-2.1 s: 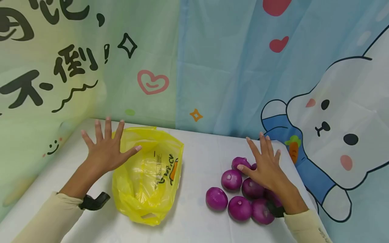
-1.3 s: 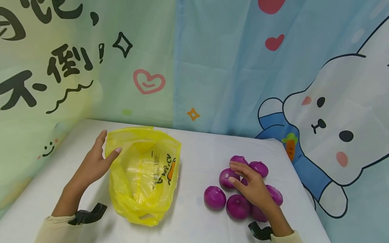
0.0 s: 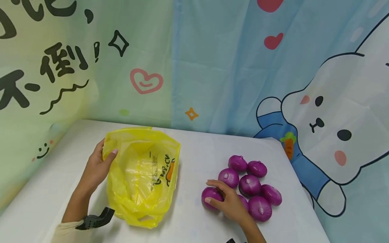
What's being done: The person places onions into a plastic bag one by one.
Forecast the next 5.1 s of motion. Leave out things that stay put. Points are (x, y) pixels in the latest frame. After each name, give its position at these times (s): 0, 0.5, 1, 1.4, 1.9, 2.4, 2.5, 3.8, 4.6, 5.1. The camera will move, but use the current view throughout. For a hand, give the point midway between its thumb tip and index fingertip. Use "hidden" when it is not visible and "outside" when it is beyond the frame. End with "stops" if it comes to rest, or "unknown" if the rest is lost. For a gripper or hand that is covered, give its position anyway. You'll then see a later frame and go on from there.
yellow plastic bag: (143, 175) (143, 176) (143, 176) (144, 177) (146, 178) (149, 179) (150, 180) (152, 182) stops
purple onion: (211, 198) (208, 201) (207, 201) (206, 197) (198, 175) (179, 156) (176, 149) (146, 161) (149, 167) (149, 170)
left hand: (120, 142) (118, 141) (119, 142) (120, 143) (122, 143) (127, 143) (128, 144) (131, 144) stops
right hand: (211, 188) (206, 192) (204, 192) (205, 188) (198, 166) (180, 149) (175, 144) (145, 155) (148, 162) (146, 166)

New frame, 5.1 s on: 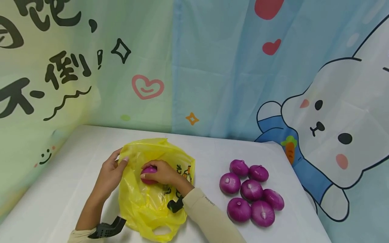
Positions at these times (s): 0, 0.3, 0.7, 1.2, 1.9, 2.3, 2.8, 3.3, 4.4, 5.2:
purple onion: (239, 210) (239, 210) (239, 210) (239, 210) (239, 210) (239, 210) (239, 210) (239, 210) (231, 215) (227, 210)
right hand: (148, 170) (149, 167) (150, 166) (157, 171) (183, 176) (197, 185) (222, 193) (240, 196) (229, 203) (226, 197)

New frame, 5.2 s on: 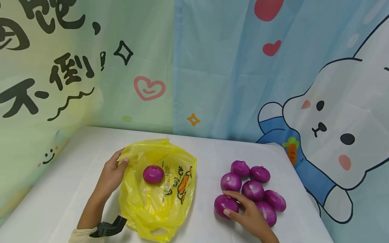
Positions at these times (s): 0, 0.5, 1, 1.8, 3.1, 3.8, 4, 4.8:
purple onion: (226, 207) (215, 192) (200, 178) (177, 164) (165, 167) (170, 170) (170, 169) (171, 175)
right hand: (227, 197) (219, 184) (205, 170) (182, 158) (168, 161) (173, 163) (173, 163) (172, 170)

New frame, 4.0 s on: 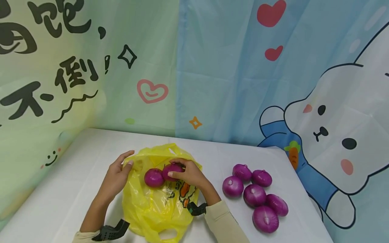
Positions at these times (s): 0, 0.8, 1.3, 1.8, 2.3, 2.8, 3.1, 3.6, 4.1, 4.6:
purple onion: (172, 172) (172, 178) (173, 179) (173, 184) stops
purple onion: (233, 187) (233, 187) (233, 187) (233, 187) (233, 187) (233, 187) (233, 187) (233, 187) (226, 187) (224, 189)
right hand: (175, 166) (174, 173) (175, 174) (180, 173) (197, 174) (223, 175) (235, 176) (236, 180) (230, 180) (227, 182)

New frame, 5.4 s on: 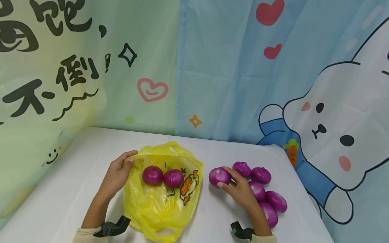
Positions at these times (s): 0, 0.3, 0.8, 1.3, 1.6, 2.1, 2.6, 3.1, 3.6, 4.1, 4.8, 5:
purple onion: (219, 178) (217, 172) (208, 162) (186, 167) (176, 170) (170, 171) (160, 170) (159, 164) (163, 162) (166, 164) stops
right hand: (224, 173) (222, 168) (214, 159) (193, 163) (183, 165) (178, 166) (167, 165) (167, 160) (171, 158) (174, 159) (177, 164) (176, 163)

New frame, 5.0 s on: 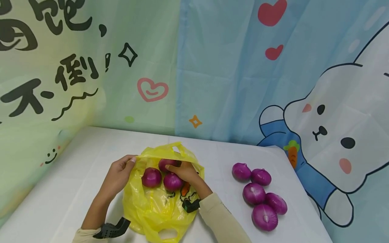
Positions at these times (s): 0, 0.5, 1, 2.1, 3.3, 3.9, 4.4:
right hand: (176, 164) (177, 160) (180, 165) (217, 179) (262, 191) (266, 196) (258, 198)

